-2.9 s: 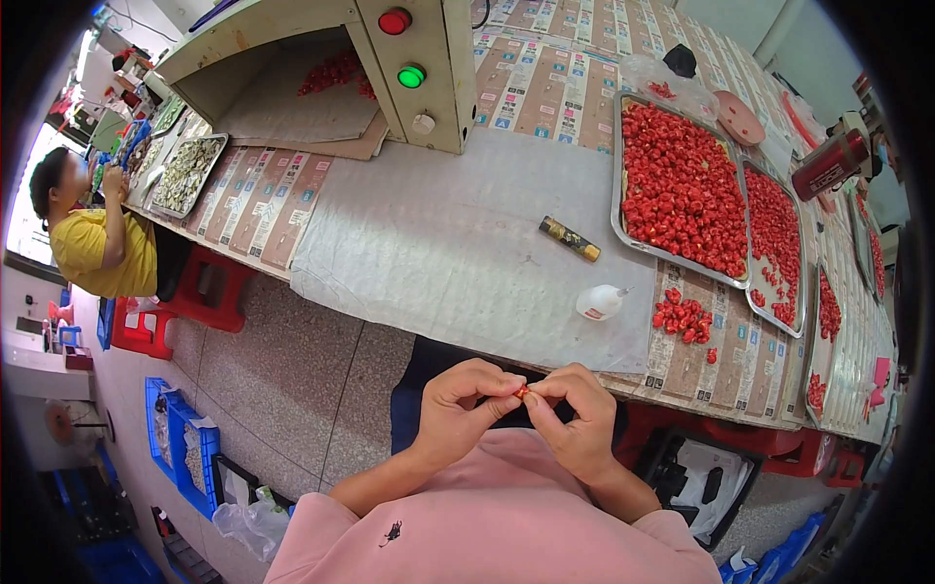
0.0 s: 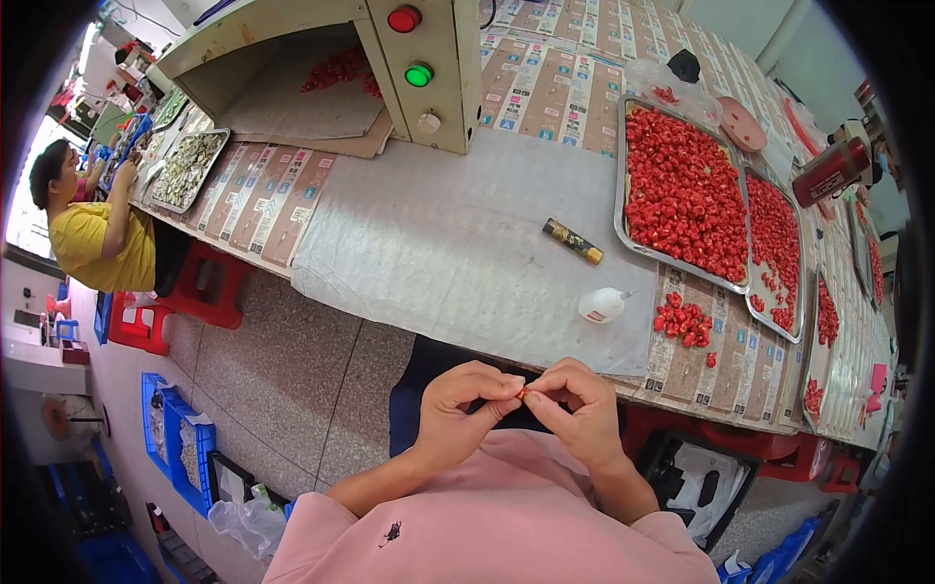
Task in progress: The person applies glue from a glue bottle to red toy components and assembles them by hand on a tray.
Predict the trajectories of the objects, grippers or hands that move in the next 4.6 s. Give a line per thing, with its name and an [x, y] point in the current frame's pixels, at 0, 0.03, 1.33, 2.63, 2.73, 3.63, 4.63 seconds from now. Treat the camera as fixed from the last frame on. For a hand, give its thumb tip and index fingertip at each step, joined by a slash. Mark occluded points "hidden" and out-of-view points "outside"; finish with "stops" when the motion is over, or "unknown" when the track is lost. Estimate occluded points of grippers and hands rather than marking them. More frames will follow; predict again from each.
red toy component: [522, 393] [521, 393] [508, 385] [505, 390] [505, 390] [500, 390] [514, 388]
left hand: [516, 401]/[517, 391] [516, 401]/[517, 391] [502, 390]/[508, 374] [501, 400]/[505, 381] [501, 401]/[505, 381] [500, 401]/[503, 381] [502, 389]/[505, 375]

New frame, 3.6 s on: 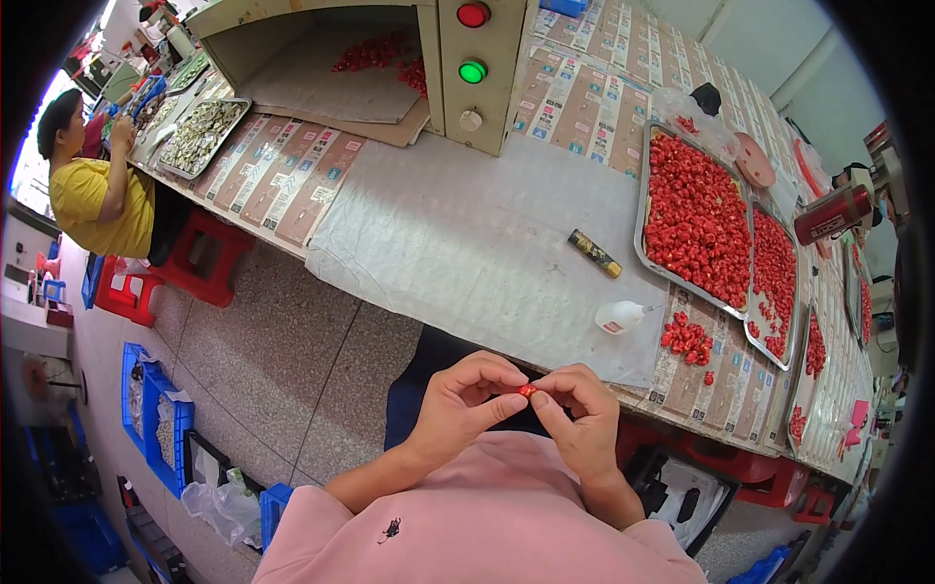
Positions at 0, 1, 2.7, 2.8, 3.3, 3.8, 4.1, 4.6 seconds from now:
white plastic glue bottle: [619, 317] [619, 317] [619, 317] [619, 317] [619, 317] [613, 323] [615, 319] [588, 340]
red toy component: [526, 390] [536, 389] [657, 343] stops
left hand: [518, 401]/[523, 382] [521, 389]/[524, 376] [403, 257]/[406, 241] [368, 212]/[370, 199] [372, 113]/[376, 103] [393, 72]/[402, 55] [403, 69]/[410, 58] [421, 218]/[432, 200]

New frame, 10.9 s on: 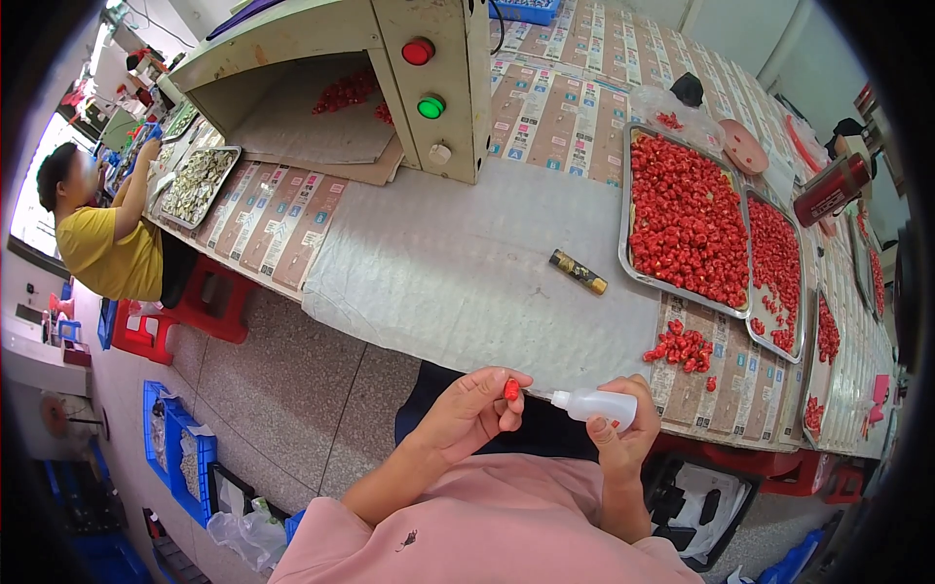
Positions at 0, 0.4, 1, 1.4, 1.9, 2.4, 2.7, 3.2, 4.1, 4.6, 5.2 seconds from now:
white plastic glue bottle: [598, 405] [599, 404] [603, 406] [599, 408] [595, 408] [607, 393] [597, 352] [605, 323] [591, 326] [581, 329] [581, 329]
red toy component: [511, 390] [516, 389] [521, 388] [515, 378] [513, 378] [510, 376] [487, 374] [444, 364] [383, 382] [371, 374] [410, 361]
tiny red toy part: hidden hidden hidden hidden hidden hidden hidden hidden hidden [379, 191] [429, 351]

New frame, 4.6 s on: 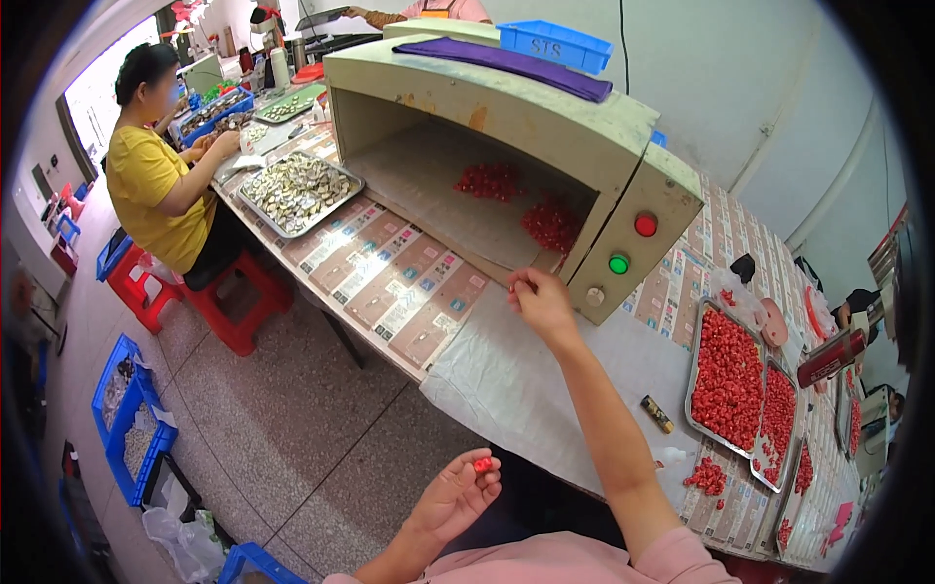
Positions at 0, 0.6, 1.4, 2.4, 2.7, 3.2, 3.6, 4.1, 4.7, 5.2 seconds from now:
red toy component: [482, 466] [532, 462] [576, 475] [586, 487] [586, 491] [589, 494] stops
tiny red toy part: [513, 296] [557, 457] [587, 476] [592, 491] [593, 494] [596, 497] [599, 496] hidden hidden hidden
left hand: [467, 467]/[484, 453] [520, 472]/[529, 450] [568, 484]/[573, 464] [582, 494]/[589, 477] [582, 496]/[590, 482] [585, 497]/[591, 486] [589, 500]/[594, 488] [588, 505]/[593, 494] stops
right hand: [522, 286]/[515, 283] [565, 467]/[564, 457] [589, 488]/[593, 477] [591, 501]/[599, 501] [595, 505]/[601, 504] stops

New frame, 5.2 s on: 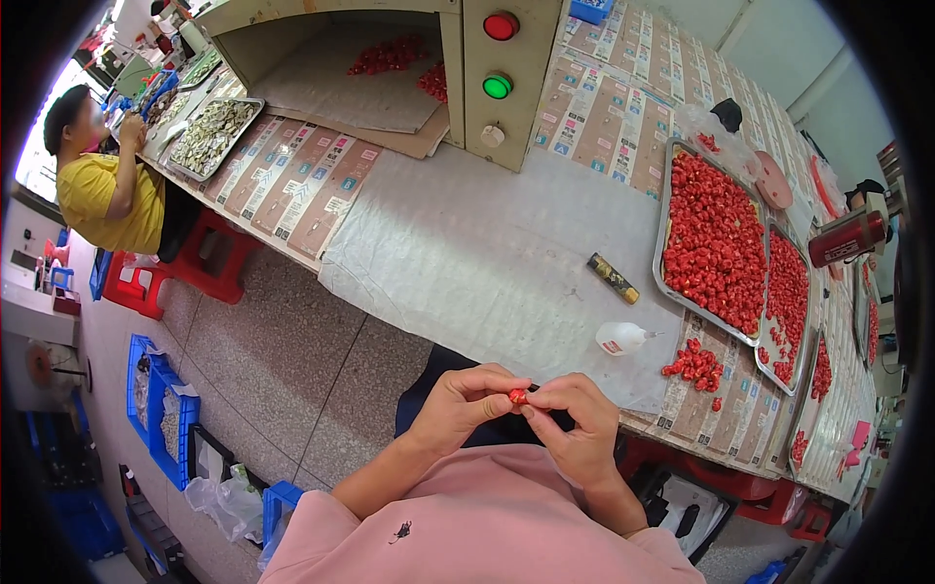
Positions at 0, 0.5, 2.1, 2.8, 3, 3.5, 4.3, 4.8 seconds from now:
tiny red toy part: hidden hidden [613, 386] [617, 377] [609, 376] [608, 373] [606, 367] hidden
red toy component: hidden hidden hidden hidden hidden [361, 147] [547, 381] [555, 385]
left hand: [510, 403]/[524, 383] [513, 404]/[523, 387] [456, 208]/[455, 211] [372, 92]/[370, 83] [419, 83]/[420, 63] [365, 155]/[372, 137] [538, 382]/[549, 363] [546, 386]/[558, 367]
right hand: [528, 409]/[533, 396] [533, 411]/[541, 400] [615, 396]/[621, 392] [621, 383]/[626, 381] [622, 390]/[629, 385] [595, 381]/[602, 373] [613, 383]/[617, 374] [616, 348]/[642, 319]

